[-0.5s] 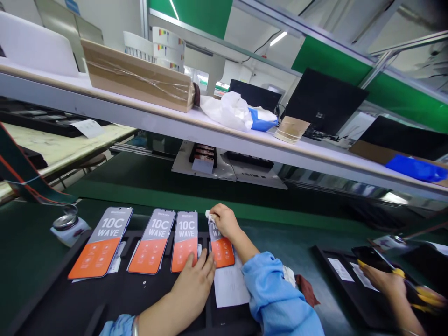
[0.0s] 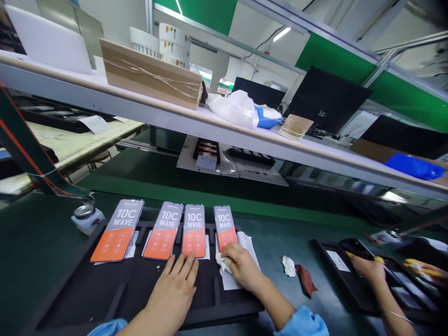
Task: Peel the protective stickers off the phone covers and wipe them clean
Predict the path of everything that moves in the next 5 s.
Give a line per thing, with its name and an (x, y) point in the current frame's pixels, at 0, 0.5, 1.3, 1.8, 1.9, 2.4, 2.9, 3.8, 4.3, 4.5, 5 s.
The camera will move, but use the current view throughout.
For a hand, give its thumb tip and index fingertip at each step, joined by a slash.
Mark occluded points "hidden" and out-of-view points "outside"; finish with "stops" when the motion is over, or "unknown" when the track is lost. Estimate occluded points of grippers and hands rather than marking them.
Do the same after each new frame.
small crumpled white wipe: (223, 263) (198, 235) (187, 247) (186, 213) (182, 233) (158, 253) (157, 254) (145, 240) (140, 250) (138, 265) (129, 218)
left hand: (191, 283)/(199, 263) (187, 291)/(193, 267) (185, 293)/(193, 268) (191, 288)/(192, 267) (192, 288)/(192, 267) (151, 285)/(155, 264) (148, 288)/(157, 265) (147, 289)/(158, 266) (146, 288)/(154, 271) (126, 286)/(138, 286) (108, 285)/(112, 267)
right hand: (227, 258)/(221, 260) (201, 231)/(194, 232) (191, 238)/(185, 240) (187, 214)/(182, 216) (187, 235)/(180, 236) (166, 260)/(156, 263) (166, 248)/(155, 251) (152, 236)/(144, 241) (147, 247)/(140, 251) (147, 265)/(138, 273) (131, 217)/(123, 220)

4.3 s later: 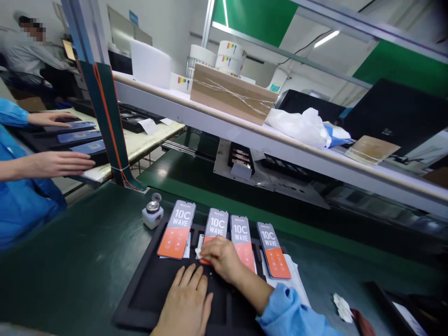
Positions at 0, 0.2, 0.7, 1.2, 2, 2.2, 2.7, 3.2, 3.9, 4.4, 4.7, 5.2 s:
small crumpled white wipe: (199, 253) (199, 268) (186, 219) (184, 202) (175, 203) (165, 227) (157, 263) (182, 203) (215, 212) (236, 207) (238, 217) (251, 213)
left hand: (207, 293)/(210, 277) (196, 288)/(202, 290) (174, 281)/(174, 263) (173, 281)/(173, 263) (173, 284)/(174, 263) (174, 285)/(173, 264) (160, 282)/(163, 284) (172, 284)/(178, 255) (218, 296)/(220, 263) (228, 289)/(227, 263) (262, 311)/(255, 276) (271, 305)/(261, 270)
right hand: (204, 251)/(199, 254) (207, 270)/(200, 276) (187, 218)/(181, 220) (186, 213)/(180, 218) (180, 206)/(172, 208) (169, 230)/(161, 235) (166, 265)/(157, 274) (187, 206)/(178, 208) (224, 212)/(217, 213) (240, 210)/(233, 210) (246, 218)/(238, 219) (255, 215)/(249, 215)

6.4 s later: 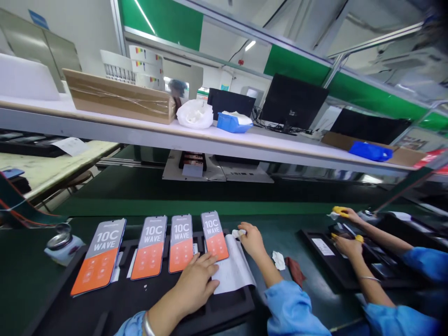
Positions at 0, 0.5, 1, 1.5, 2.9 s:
light blue phone with orange screen film: (181, 243) (181, 240) (181, 240) (190, 240) (176, 229)
left hand: (217, 279)/(223, 266) (191, 259)/(191, 230) (173, 239)/(172, 221) (179, 251)/(183, 230) (128, 249)/(127, 235)
right hand: (242, 231)/(237, 227) (210, 255)/(212, 230) (233, 239)/(231, 224) (219, 246)/(216, 230) (219, 247)/(220, 233)

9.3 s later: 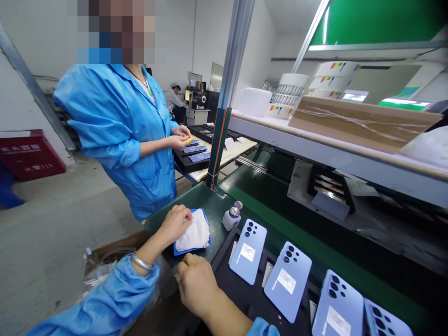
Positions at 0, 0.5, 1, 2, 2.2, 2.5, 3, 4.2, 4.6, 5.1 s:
fresh white wiping cloth: (193, 230) (192, 229) (193, 232) (308, 294) (303, 290) (296, 286) (298, 289) (359, 324) outside (315, 308)
left hand: (188, 220)/(191, 221) (189, 222)/(189, 223) (191, 224)/(189, 222) (308, 289)/(300, 257) (296, 273)/(290, 249) (280, 261)/(279, 241) (278, 258)/(281, 237) (307, 282)/(335, 288) (337, 309)/(336, 274) (331, 310)/(320, 300)
right hand: (182, 279)/(181, 276) (181, 280)/(180, 278) (201, 241)/(205, 228) (323, 290)/(320, 284) (321, 288)/(317, 281) (326, 285)/(320, 278) (377, 300)/(370, 294) (364, 303)/(365, 301) (354, 317)/(354, 306) (340, 309)/(331, 283)

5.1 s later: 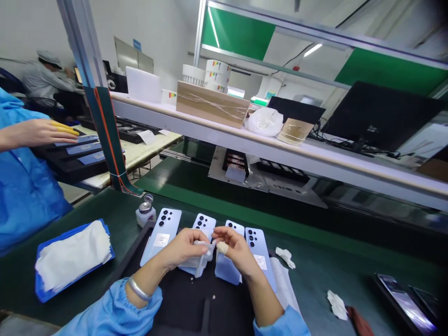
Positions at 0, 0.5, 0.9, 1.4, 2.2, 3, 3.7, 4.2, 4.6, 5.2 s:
fresh white wiping cloth: (204, 256) (195, 262) (193, 253) (194, 250) (195, 249) (195, 251) (196, 246) (197, 245) (196, 244) (202, 244)
left hand: (210, 250)/(208, 248) (203, 250)/(199, 246) (188, 237)/(190, 235) (189, 235)/(190, 233) (190, 240)/(190, 235) (188, 237)/(198, 217) (181, 253)/(189, 255) (186, 242)/(189, 241) (186, 239)/(188, 237) (196, 247)/(197, 252)
right hand: (216, 246)/(215, 231) (209, 251)/(209, 238) (207, 239)/(207, 230) (210, 236)/(207, 227) (214, 238)/(209, 231) (211, 237)/(207, 235) (211, 260)/(208, 261) (210, 243)/(207, 242) (210, 242)/(207, 239) (212, 242)/(209, 237)

